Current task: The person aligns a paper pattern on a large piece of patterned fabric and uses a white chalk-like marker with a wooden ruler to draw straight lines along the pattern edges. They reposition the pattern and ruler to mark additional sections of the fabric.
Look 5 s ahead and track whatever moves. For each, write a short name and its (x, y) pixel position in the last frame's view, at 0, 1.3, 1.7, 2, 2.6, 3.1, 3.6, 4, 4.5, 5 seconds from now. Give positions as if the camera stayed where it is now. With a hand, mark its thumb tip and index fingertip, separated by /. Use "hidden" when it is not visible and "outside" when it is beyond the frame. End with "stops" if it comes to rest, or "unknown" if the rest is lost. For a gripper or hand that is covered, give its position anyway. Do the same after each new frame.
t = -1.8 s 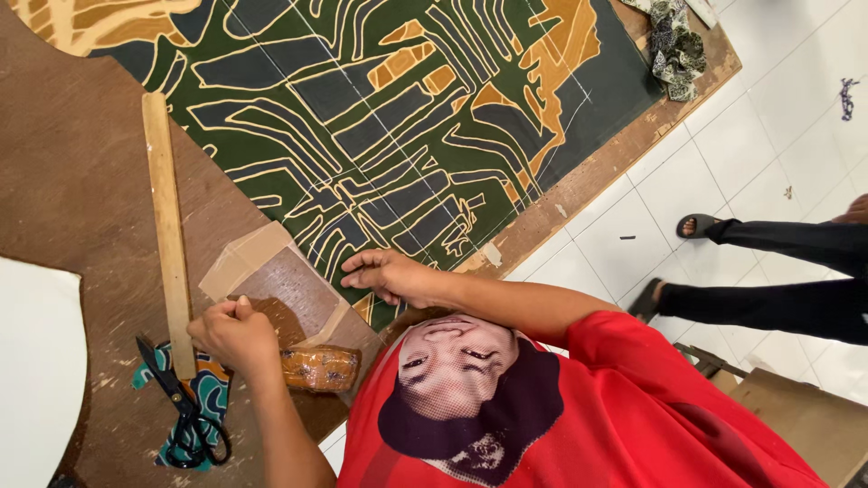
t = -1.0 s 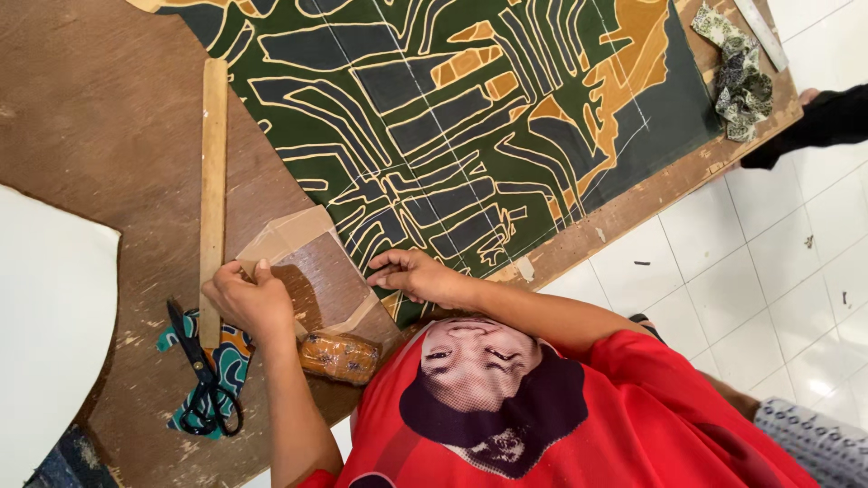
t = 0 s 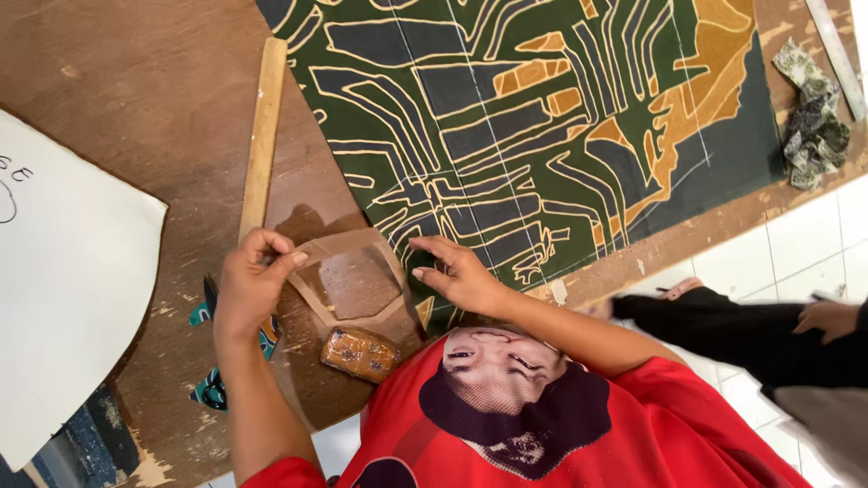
tan-edged see-through pocket pattern: (350, 278) outside outside outside outside outside outside outside outside outside
left hand: (303, 250)/(290, 246) (257, 96)/(215, 70) (287, 24)/outside (284, 23)/outside (282, 23)/(269, 3) (282, 22)/(272, 2) (287, 22)/outside (285, 21)/outside (292, 21)/(287, 1) (292, 25)/(285, 1)
right hand: (421, 274)/(413, 251) outside outside outside outside outside outside outside outside outside

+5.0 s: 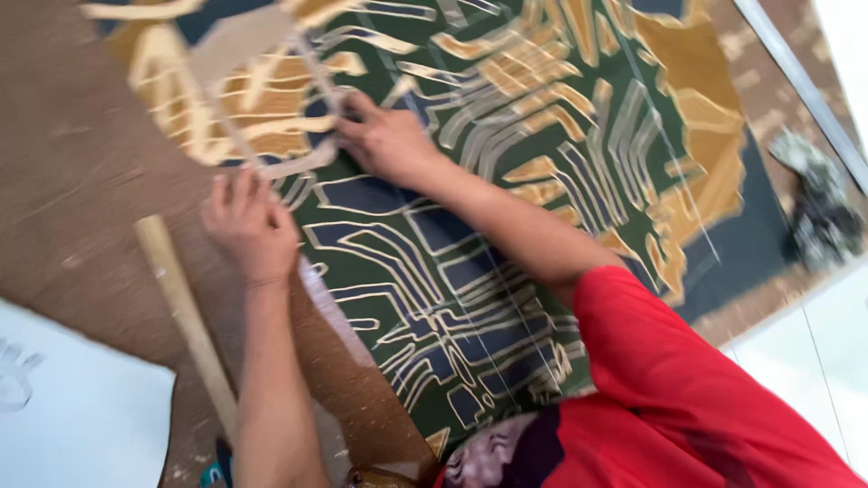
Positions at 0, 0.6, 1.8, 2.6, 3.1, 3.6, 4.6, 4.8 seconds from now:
tan-edged see-through pocket pattern: (264, 92) (261, 99) (234, 47) (241, 36) (254, 79) (274, 118) (293, 147) (291, 146)
right hand: (346, 147)/(343, 128) (336, 142)/(336, 130) (313, 89)/(309, 69) (315, 77)/(311, 55) (312, 78)/(324, 75) (329, 109)/(335, 105) (366, 189)/(358, 169) (364, 189)/(359, 169)

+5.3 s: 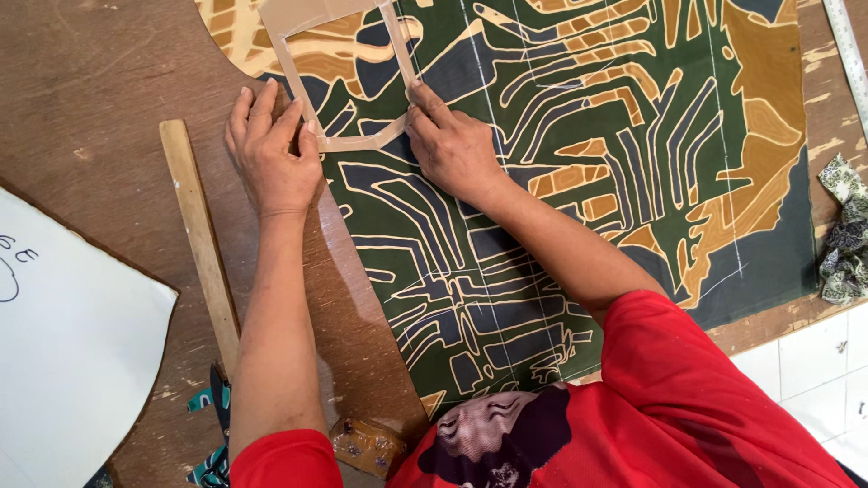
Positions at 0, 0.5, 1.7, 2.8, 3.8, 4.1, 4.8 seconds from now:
tan-edged see-through pocket pattern: (340, 68) (342, 70) (339, 74) (344, 73) (347, 68) (343, 71) (352, 100)
wooden ruler: (205, 258) (205, 258) (205, 258) (205, 258) (205, 258) (205, 258) (194, 233)
left hand: (308, 129)/(303, 105) (308, 130)/(299, 104) (287, 126)/(277, 90) (326, 138)/(311, 106) (349, 145)/(321, 108) (347, 148)/(314, 105) (229, 231)/(193, 209)
right hand: (414, 130)/(412, 110) (412, 129)/(410, 111) (412, 128)/(409, 112) (417, 128)/(413, 104) (486, 185)/(489, 170) (505, 194)/(502, 189) (495, 226)/(487, 223)

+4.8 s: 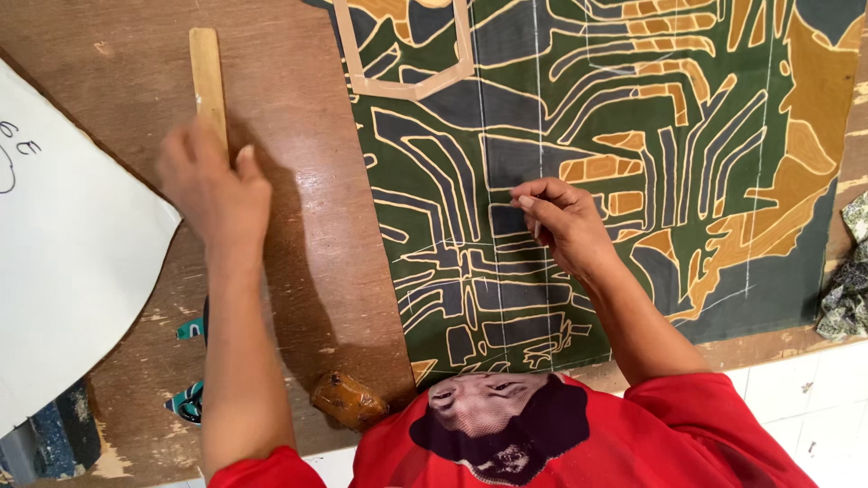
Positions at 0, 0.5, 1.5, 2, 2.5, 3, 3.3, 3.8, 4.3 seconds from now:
wooden ruler: (213, 152) (227, 175) (421, 156) (412, 120) (404, 117) (313, 104) (329, 139) (395, 106) (396, 107)
left hand: (248, 159)/(215, 127) (249, 179)/(218, 165) (368, 166)/(363, 139) (354, 127)/(357, 106) (366, 119)/(362, 100) (349, 145)/(323, 127) (375, 140)/(372, 137) (362, 133)/(347, 101) (357, 125)/(356, 100)
right hand: (525, 200)/(516, 196) (504, 210)/(499, 202) (529, 174)/(515, 150) (530, 143)/(517, 116) (535, 134)/(519, 113) (533, 160)/(566, 99) (453, 203)/(455, 175) (507, 146)/(501, 119) (511, 128)/(517, 114)

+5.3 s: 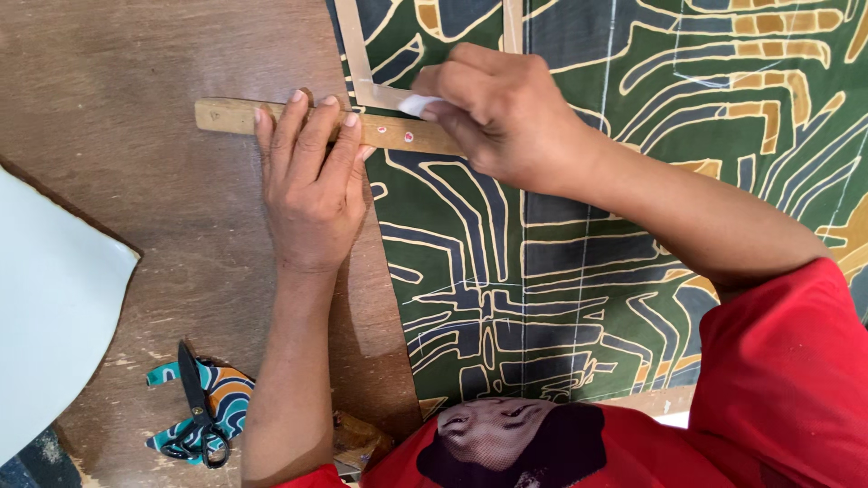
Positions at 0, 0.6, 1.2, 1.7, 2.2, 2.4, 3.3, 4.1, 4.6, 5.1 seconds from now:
wooden ruler: (414, 136) (402, 128) (434, 142) (482, 145) (466, 133) (463, 134) (459, 135) (475, 166) (706, 367) outside
white tailor's chalk: (418, 104) (520, 111) (629, 118) (614, 114) (603, 100) (607, 90) hidden (760, 330) outside hidden
left hand: (366, 151)/(359, 119) (362, 145)/(353, 123) (357, 157)/(367, 120) (420, 193)/(412, 155) (420, 174)/(436, 144) (417, 175)/(435, 148) (414, 174)/(434, 148) (425, 201)/(452, 167) (624, 422)/(631, 401) outside
right hand: (432, 115)/(425, 91) (375, 129)/(352, 101) (652, 129)/(668, 111) (632, 122)/(643, 120) (617, 107)/(627, 103) (616, 96)/(625, 90) (506, 130)/(489, 115) (781, 341)/(787, 325) outside outside

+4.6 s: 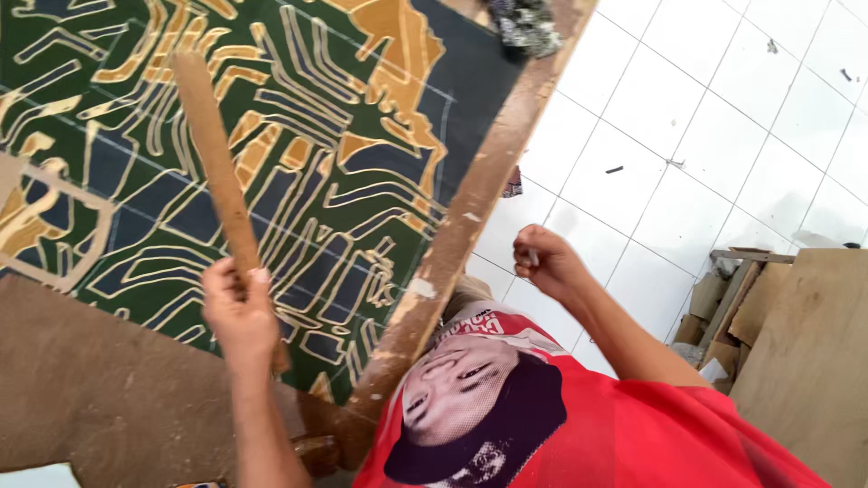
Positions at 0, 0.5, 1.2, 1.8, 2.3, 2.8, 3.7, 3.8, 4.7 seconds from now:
wooden ruler: (228, 206) (629, 52) outside outside outside outside outside outside outside
left hand: (261, 271)/(243, 259) (620, 140)/(606, 128) outside outside outside outside outside outside outside
right hand: (522, 236)/(524, 239) (671, 165)/(664, 164) outside outside outside outside outside outside outside

